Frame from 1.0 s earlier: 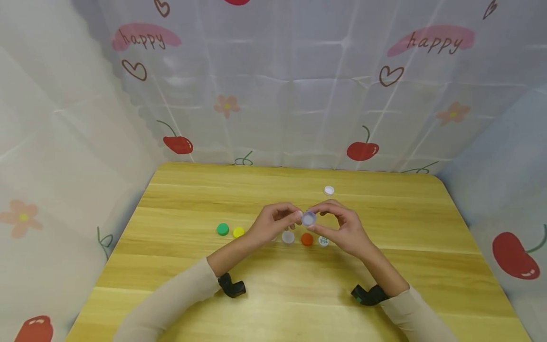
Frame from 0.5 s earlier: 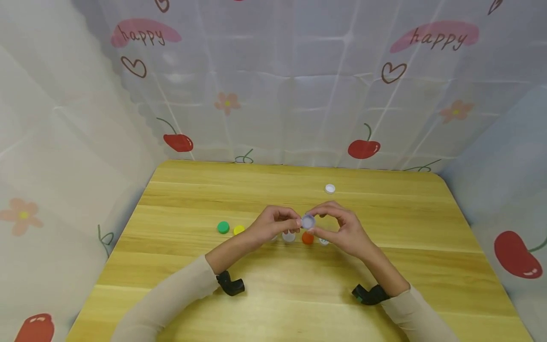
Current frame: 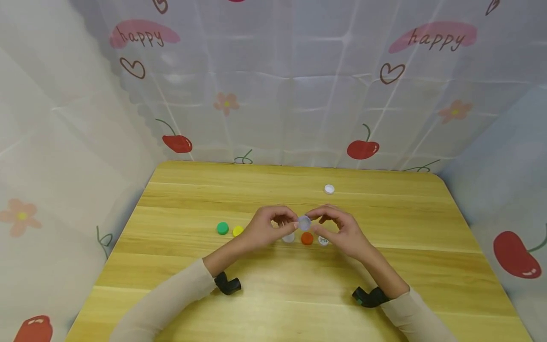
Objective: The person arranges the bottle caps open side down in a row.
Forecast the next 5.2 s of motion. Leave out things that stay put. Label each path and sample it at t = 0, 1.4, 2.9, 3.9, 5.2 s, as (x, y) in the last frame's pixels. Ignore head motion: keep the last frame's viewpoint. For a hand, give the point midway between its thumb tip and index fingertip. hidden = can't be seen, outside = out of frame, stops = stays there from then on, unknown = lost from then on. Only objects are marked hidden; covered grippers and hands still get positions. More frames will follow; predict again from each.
lavender bottle cap: (304, 223) (306, 225) (341, 240) stops
left hand: (300, 226) (305, 228) (341, 243) (326, 187) (329, 196)
right hand: (312, 223) (311, 229) (344, 242) (338, 197) (331, 196)

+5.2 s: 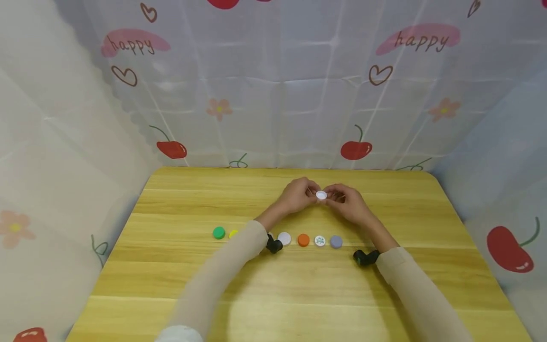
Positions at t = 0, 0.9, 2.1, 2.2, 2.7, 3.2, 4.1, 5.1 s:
white bottle cap with red print: (321, 196) (299, 220) (298, 230) (299, 231) (300, 233) (299, 236) (312, 230) (350, 240)
left hand: (323, 197) (299, 221) (294, 232) (294, 232) (296, 236) (296, 238) (310, 233) (351, 242)
right hand: (325, 197) (305, 223) (304, 233) (304, 234) (307, 232) (304, 237) (316, 235) (351, 243)

